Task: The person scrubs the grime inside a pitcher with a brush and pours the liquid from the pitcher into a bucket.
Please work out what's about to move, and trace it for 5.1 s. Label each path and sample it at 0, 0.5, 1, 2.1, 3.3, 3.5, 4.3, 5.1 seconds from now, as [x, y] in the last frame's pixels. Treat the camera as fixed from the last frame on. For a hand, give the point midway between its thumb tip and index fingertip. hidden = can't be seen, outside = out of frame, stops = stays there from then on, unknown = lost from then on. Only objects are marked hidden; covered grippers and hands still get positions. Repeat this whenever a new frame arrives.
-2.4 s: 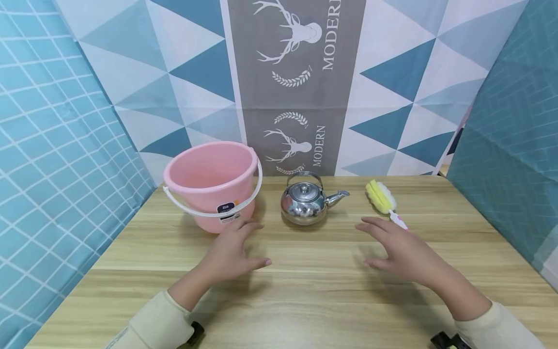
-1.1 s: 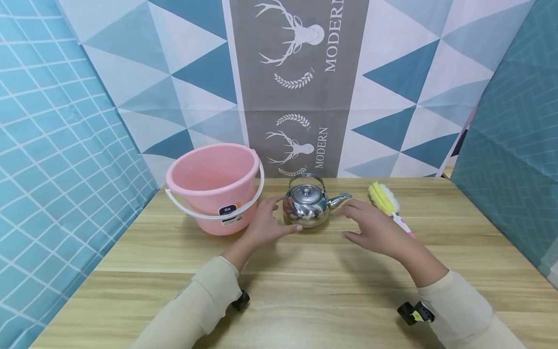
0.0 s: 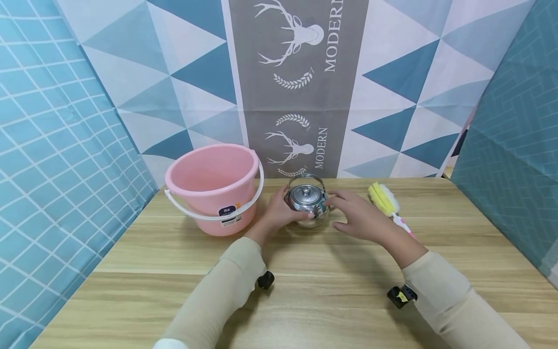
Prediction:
round steel teapot lid: [306, 195] [306, 195] [306, 195] [300, 196] [301, 192] [301, 192] [311, 196] [333, 218]
right hand: [324, 216] [318, 209] [308, 200] [297, 196] [299, 194] [299, 194] [311, 199] [329, 221]

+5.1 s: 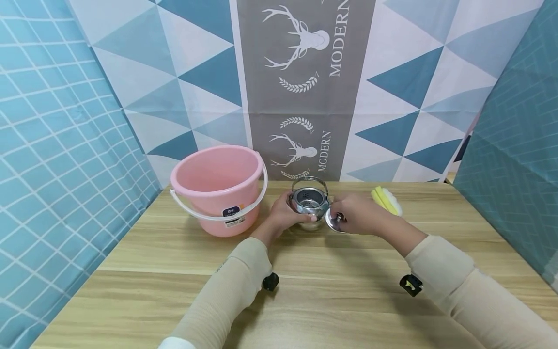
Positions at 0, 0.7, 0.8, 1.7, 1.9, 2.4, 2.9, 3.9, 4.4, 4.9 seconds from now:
round steel teapot lid: [337, 220] [346, 246] [348, 246] [356, 254] stops
right hand: [333, 224] [345, 247] [347, 248] [356, 254] [356, 253] [351, 247] [337, 221] [310, 208] [307, 215] [307, 214]

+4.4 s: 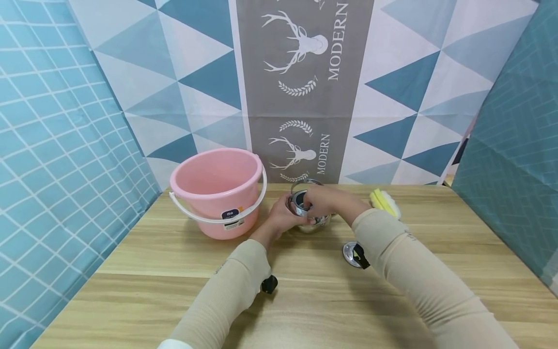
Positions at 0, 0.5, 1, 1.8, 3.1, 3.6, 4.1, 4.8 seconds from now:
steel mesh tea strainer: [301, 200] [301, 200] [300, 198] [303, 192] [331, 191] [354, 193] [370, 198] [367, 214]
right hand: [306, 217] [306, 216] [308, 210] [308, 204] [333, 204] [357, 206] [373, 211] [372, 222]

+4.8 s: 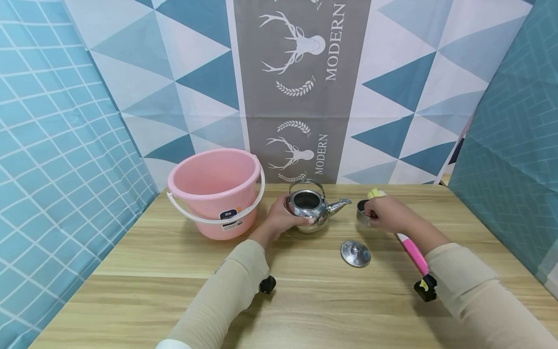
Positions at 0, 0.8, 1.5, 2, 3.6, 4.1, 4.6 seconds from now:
yellow sponge brush with pink handle: [404, 238] [404, 238] [404, 238] [404, 238] hidden [408, 225] [406, 216]
right hand: [370, 222] [363, 229] [362, 230] [373, 215] unknown

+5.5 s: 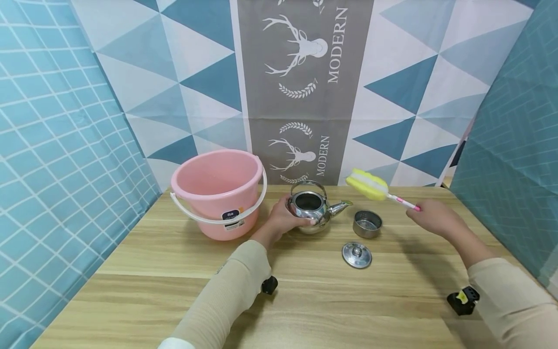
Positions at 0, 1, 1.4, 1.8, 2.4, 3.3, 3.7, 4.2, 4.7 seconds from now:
yellow sponge brush with pink handle: [403, 202] [371, 183] [353, 183] [341, 178] [329, 181] [323, 190] [321, 191] [315, 194] [315, 196]
right hand: [412, 217] [381, 191] [363, 185] [352, 174] [338, 176] [325, 194] [322, 194] [325, 190] [325, 190]

